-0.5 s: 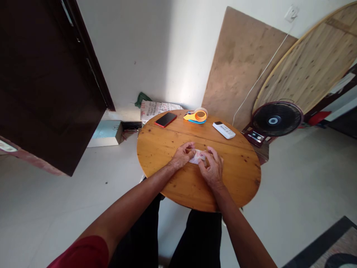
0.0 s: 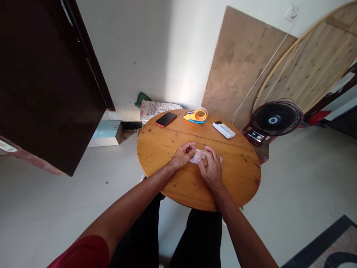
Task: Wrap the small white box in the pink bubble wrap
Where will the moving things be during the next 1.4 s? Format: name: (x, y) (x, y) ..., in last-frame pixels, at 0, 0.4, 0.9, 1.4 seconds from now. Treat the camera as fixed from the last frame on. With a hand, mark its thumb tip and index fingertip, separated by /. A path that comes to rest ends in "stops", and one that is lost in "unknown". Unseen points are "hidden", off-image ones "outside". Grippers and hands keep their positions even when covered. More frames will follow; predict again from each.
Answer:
left hand: (198, 152)/(196, 145) (192, 148)/(190, 143) (194, 149)/(192, 146) (197, 156)/(194, 145)
right hand: (201, 159)/(201, 154) (206, 157)/(206, 150) (211, 155)/(209, 151) (205, 151)/(203, 148)

